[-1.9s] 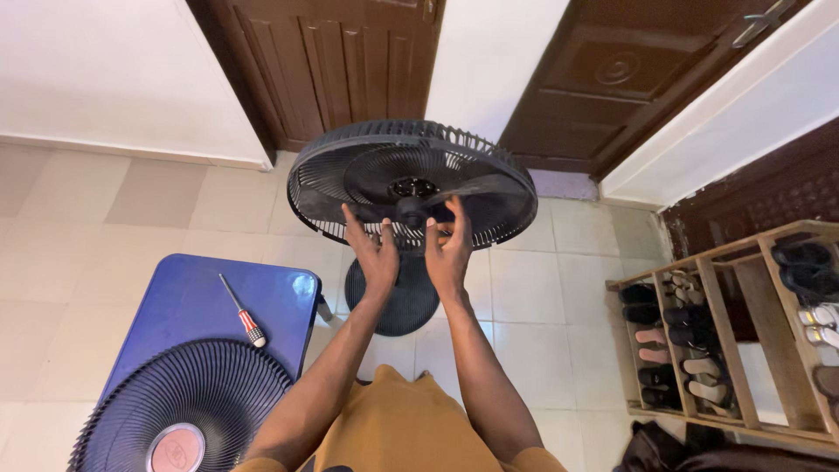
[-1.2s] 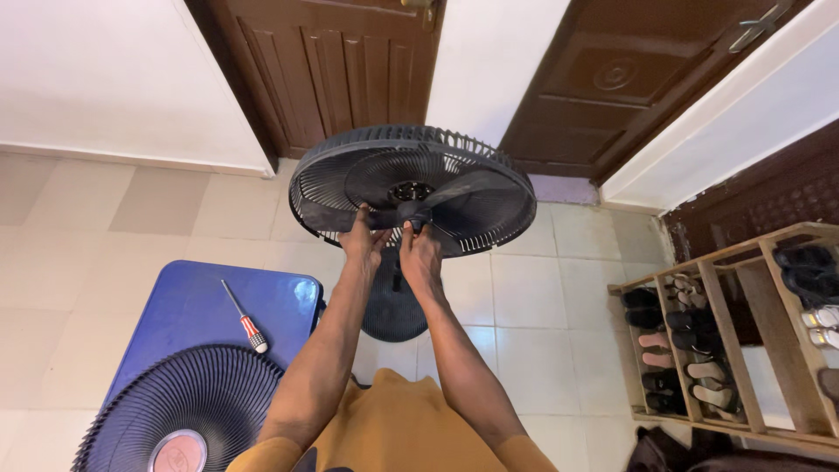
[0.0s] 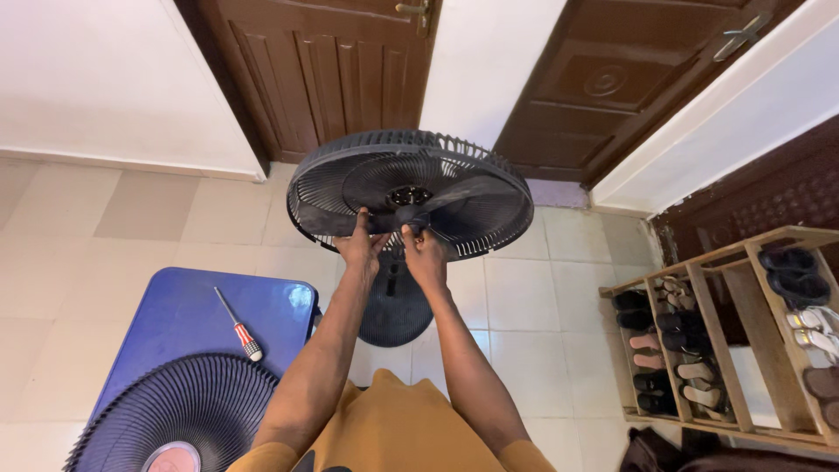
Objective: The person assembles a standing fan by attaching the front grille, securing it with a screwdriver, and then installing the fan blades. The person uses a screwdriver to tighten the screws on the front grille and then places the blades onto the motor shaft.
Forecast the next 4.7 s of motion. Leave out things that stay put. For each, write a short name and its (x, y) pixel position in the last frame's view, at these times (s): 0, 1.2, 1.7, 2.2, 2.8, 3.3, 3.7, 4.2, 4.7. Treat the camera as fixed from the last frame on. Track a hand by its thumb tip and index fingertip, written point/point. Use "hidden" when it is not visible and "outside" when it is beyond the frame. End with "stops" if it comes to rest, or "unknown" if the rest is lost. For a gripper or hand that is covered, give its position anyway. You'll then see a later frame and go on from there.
black front fan grille with orange center cap: (172, 456) (172, 456) (172, 456) (172, 456) (172, 456) (172, 456) (172, 456) outside outside
black fan blades: (410, 216) (410, 217) (416, 234) stops
left hand: (364, 211)/(351, 224) (364, 208)/(344, 206) (383, 235)/(378, 223) (397, 239)/(371, 222) (396, 265)/(361, 242) (271, 362)/(231, 355) outside outside outside
right hand: (403, 228)/(413, 238) (409, 236)/(411, 224) (408, 262)/(416, 242) (428, 245)/(437, 225) (411, 259)/(436, 229) (342, 315)/(352, 295) (232, 401)/(240, 382) (174, 413)/(187, 379) (172, 418)/(187, 379)

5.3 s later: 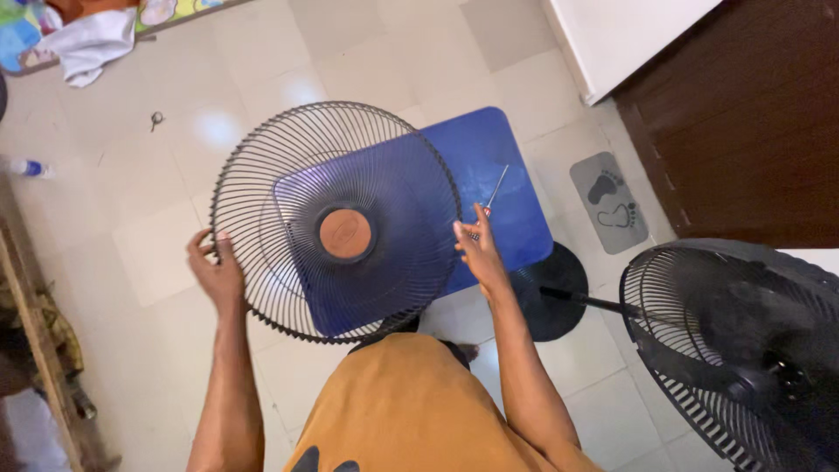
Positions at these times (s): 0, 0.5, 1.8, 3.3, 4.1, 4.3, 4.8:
black front fan grille with orange center cap: (343, 231) (400, 220) (610, 350) (736, 392) (733, 386) (728, 378) (733, 386)
left hand: (225, 233)/(207, 231) (279, 178)/(288, 198) (562, 222)/(567, 234) (772, 319)/(763, 272) (775, 335)/(764, 278) (774, 340)/(761, 282) (768, 338)/(754, 281)
right hand: (461, 234)/(478, 217) (481, 255)/(472, 239) outside outside outside outside outside

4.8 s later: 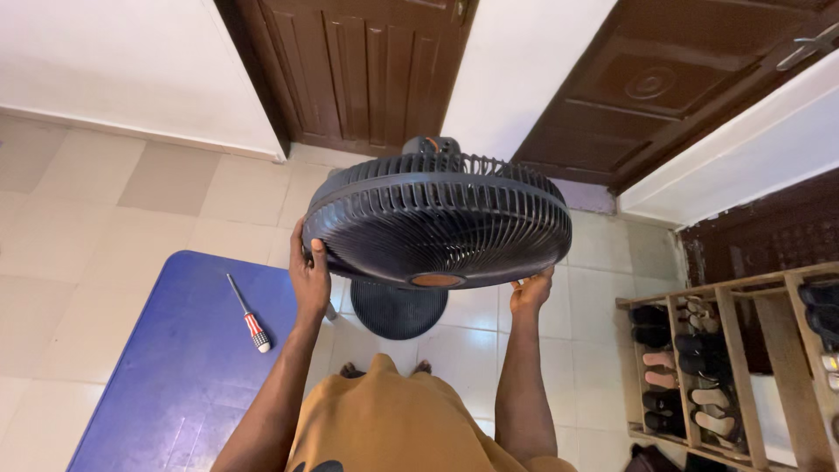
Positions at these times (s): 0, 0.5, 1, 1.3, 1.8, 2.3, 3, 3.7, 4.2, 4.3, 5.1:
left hand: (318, 239)/(304, 218) (327, 243)/(310, 223) (326, 241)/(310, 220) (325, 243)/(306, 226) (309, 252)/(310, 236) (298, 251)/(322, 227) (313, 253)/(338, 246) (325, 266)/(349, 253) (335, 260)/(355, 248) (336, 259)/(357, 252) (337, 242)/(312, 214)
right hand: (548, 261)/(541, 250) (548, 273)/(534, 258) (553, 270)/(534, 253) (552, 266)/(538, 255) (552, 266)/(538, 252) (547, 269)/(536, 256) (541, 273)/(525, 257) (543, 265)/(534, 254) (541, 265)/(527, 253) (541, 267)/(524, 250) (535, 271)/(508, 256)

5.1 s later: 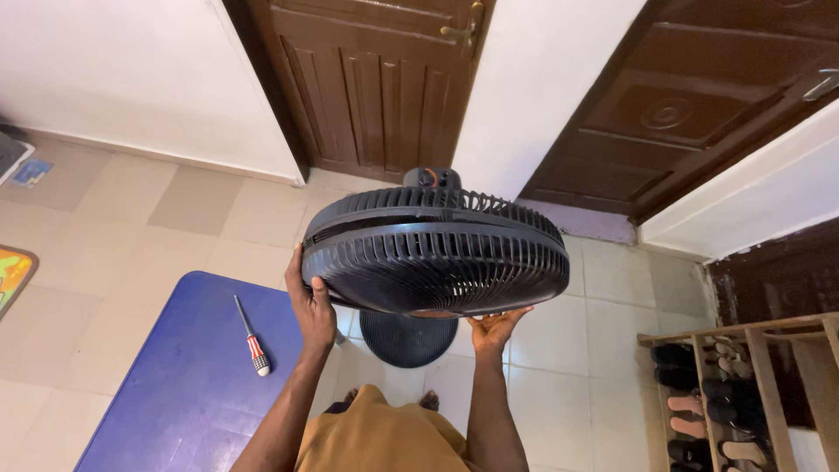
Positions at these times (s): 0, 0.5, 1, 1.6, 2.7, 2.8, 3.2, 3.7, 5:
left hand: (317, 278)/(297, 247) (314, 266)/(294, 242) (312, 263)/(294, 237) (310, 256)/(297, 231) (311, 253)/(302, 228) (310, 251)/(302, 227) (311, 252)/(303, 228) (308, 262)/(302, 237) (308, 279)/(298, 260)
right hand: (533, 311)/(507, 292) (529, 317)/(515, 300) (523, 323)/(504, 298) (520, 325)/(502, 302) (511, 322)/(498, 310) (513, 320)/(499, 309) (512, 321)/(497, 307) (528, 315)/(515, 290) (536, 302)/(521, 270)

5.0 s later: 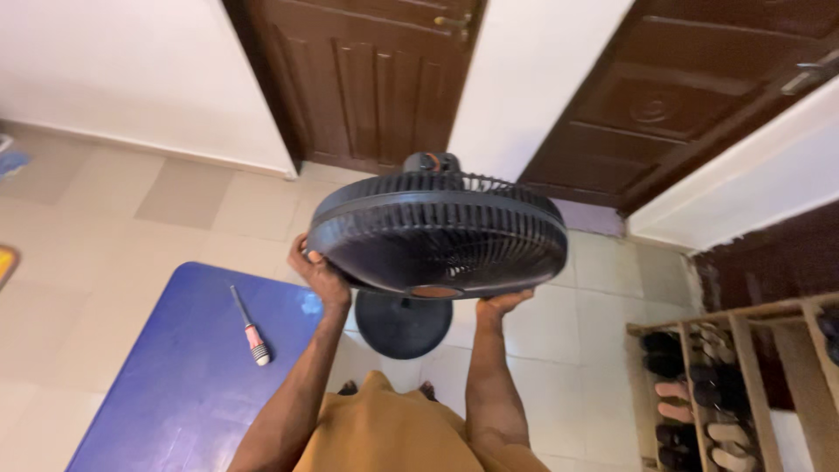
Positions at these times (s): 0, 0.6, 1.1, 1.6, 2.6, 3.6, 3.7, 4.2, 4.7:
left hand: (315, 252)/(305, 235) (312, 237)/(310, 219) (432, 239)/(410, 185) (446, 227)/(424, 177) (444, 229)/(421, 182) (334, 229)/(316, 201) (280, 244)/(296, 227) (293, 255)/(316, 247) (326, 269)/(347, 248)
right hand: (537, 285)/(524, 255) (492, 290)/(474, 271) (467, 278)/(450, 255) (463, 286)/(451, 261) (514, 291)/(502, 267) (554, 287)/(540, 261) (558, 292)/(543, 264) (559, 293)/(541, 264) (545, 288)/(524, 263)

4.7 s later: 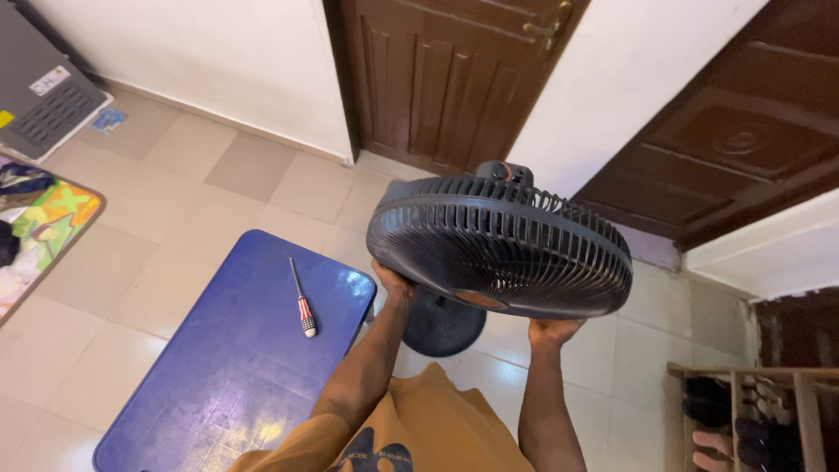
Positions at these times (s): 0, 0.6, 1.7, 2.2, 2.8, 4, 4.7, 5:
screwdriver with stars-and-stripes handle: (302, 300) (302, 300) (302, 300) (292, 286) (345, 240) (515, 319) (509, 322) (500, 320)
left hand: (373, 254)/(395, 237) (379, 257)/(408, 244) (329, 269)/(332, 274) (316, 311)/(293, 304) (372, 298)/(363, 276) (492, 237)/(492, 186) stops
right hand: (594, 302)/(574, 274) (573, 301)/(554, 285) (490, 303)/(475, 306) (328, 310)/(325, 308) (359, 274)/(365, 256) (487, 330)/(471, 305) (495, 328)/(480, 302) (487, 330)/(477, 304)

